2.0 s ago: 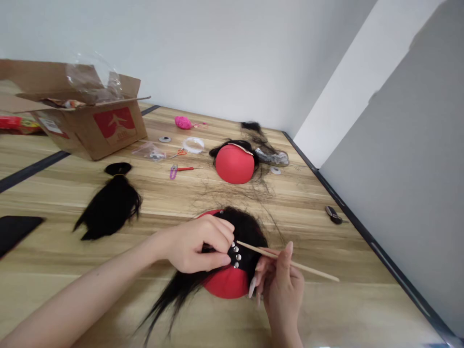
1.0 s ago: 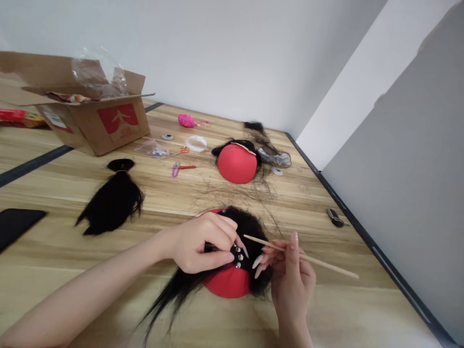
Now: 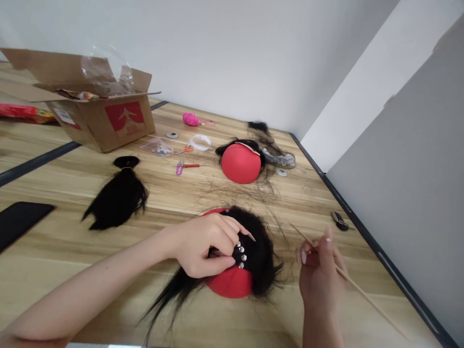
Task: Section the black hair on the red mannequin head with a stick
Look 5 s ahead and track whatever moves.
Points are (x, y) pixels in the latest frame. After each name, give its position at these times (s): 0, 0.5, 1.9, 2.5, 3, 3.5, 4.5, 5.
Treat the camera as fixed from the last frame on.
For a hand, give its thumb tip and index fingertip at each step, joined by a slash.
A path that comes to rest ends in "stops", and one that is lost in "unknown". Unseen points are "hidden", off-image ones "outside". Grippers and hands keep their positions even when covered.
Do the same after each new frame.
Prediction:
thin wooden stick: (339, 271) (306, 275) (308, 262) (307, 265) (307, 266) (308, 260) (310, 242) (301, 232)
left hand: (236, 260)/(212, 260) (234, 251)/(209, 254) (234, 264)/(208, 268) (234, 262)/(208, 268) (234, 262)/(208, 268) (235, 265)/(208, 270) (246, 250)/(231, 254) (240, 251)/(230, 258)
right hand: (323, 235)/(315, 245) (284, 234)/(268, 238) (264, 241)/(256, 250) (260, 241)/(253, 253) (259, 240)/(252, 252) (259, 239)/(252, 250) (282, 232)/(258, 245) (283, 225)/(261, 238)

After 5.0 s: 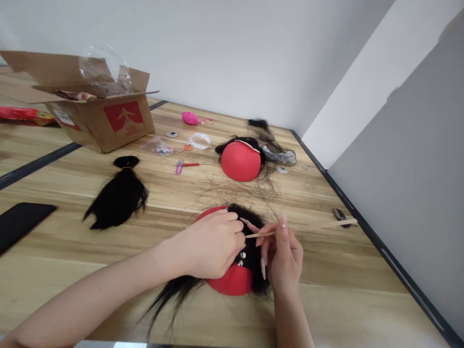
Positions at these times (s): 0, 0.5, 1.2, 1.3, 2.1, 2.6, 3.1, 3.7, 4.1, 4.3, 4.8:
thin wooden stick: (301, 229) (301, 229) (299, 236) (300, 237) (305, 246) (302, 242) (302, 245) (301, 244) (302, 240) stops
black wig hair with silver pins: (235, 244) (235, 243) (233, 240) (233, 240) (231, 236) stops
left hand: (239, 249)/(229, 255) (229, 268)/(221, 273) (232, 279)/(206, 273) (231, 284)/(206, 272) (230, 292)/(207, 279) (232, 301)/(208, 287) (223, 335)/(206, 324) (220, 308)/(199, 307) (222, 307)/(200, 310) (222, 307)/(201, 309) (223, 304)/(201, 303)
right hand: (282, 222)/(260, 235) (281, 222)/(262, 234) (282, 229)/(263, 237) (282, 229)/(263, 237) (279, 236)/(262, 243) (281, 235)/(266, 242) (280, 236)/(262, 243) (280, 234)/(262, 244) (277, 233)/(264, 246) (277, 233)/(264, 247) (289, 228)/(274, 238)

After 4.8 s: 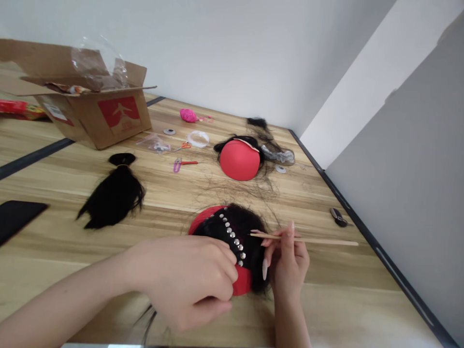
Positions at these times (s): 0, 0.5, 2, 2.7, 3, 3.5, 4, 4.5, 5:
thin wooden stick: (304, 240) (316, 263) (312, 265) (321, 271) (313, 273) (315, 280) (315, 283) stops
left hand: (223, 306)/(201, 306) (224, 308)/(202, 306) (226, 278)/(205, 280) stops
right hand: (289, 229)/(274, 238) (303, 226)/(296, 226) (275, 246)/(269, 252) (288, 244)/(280, 247) (271, 248)/(266, 255) (267, 250)/(262, 255) (266, 252)/(262, 257) stops

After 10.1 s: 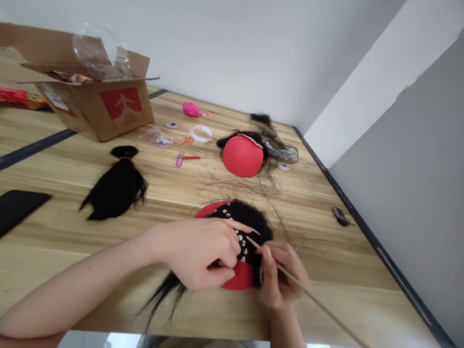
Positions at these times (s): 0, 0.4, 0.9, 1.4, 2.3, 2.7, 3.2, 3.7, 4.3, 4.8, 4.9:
thin wooden stick: (306, 291) (290, 291) (295, 291) (295, 291) (298, 291) (298, 290) (301, 290) (303, 291) (314, 287) (315, 255) (314, 254)
left hand: (231, 272)/(208, 274) (230, 273)/(209, 275) (231, 272)/(208, 274) (230, 272)/(207, 277) (231, 271)/(208, 275) (231, 270)/(207, 275) (231, 270)/(207, 277) (230, 271)/(208, 275) (231, 269)/(208, 274) (251, 246)/(233, 254) (251, 245)/(234, 251)
right hand: (265, 255)/(259, 255) (263, 259)/(256, 259) (266, 257)/(259, 258) (266, 257)/(259, 258) (266, 257)/(259, 256) (265, 258)/(259, 257) (266, 256)/(259, 257) (264, 256)/(258, 255) (270, 250)/(261, 254) (306, 243)/(274, 245) (303, 241)/(274, 244)

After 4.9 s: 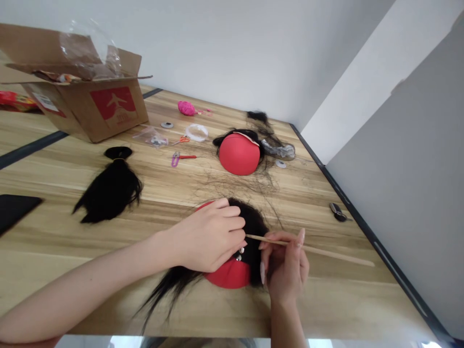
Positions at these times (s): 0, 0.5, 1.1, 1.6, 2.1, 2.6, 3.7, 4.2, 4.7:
thin wooden stick: (309, 250) (299, 242) (291, 238) (290, 237) (291, 236) (298, 244) (308, 265) (313, 271) (317, 247)
left hand: (246, 243)/(230, 250) (237, 246)/(230, 252) (230, 248)/(227, 254) (229, 260)/(224, 263) (224, 295)/(208, 301) (235, 292)/(213, 297) (236, 295)/(216, 299) (231, 303)/(210, 309) (230, 303)/(214, 302)
right hand: (298, 238)/(269, 242) (293, 232)/(271, 238) (288, 229)/(268, 237) (285, 228)/(268, 235) (283, 224)/(267, 237) (286, 232)/(269, 241) (281, 245)/(265, 250) (280, 250)/(266, 252) (280, 234)/(263, 243)

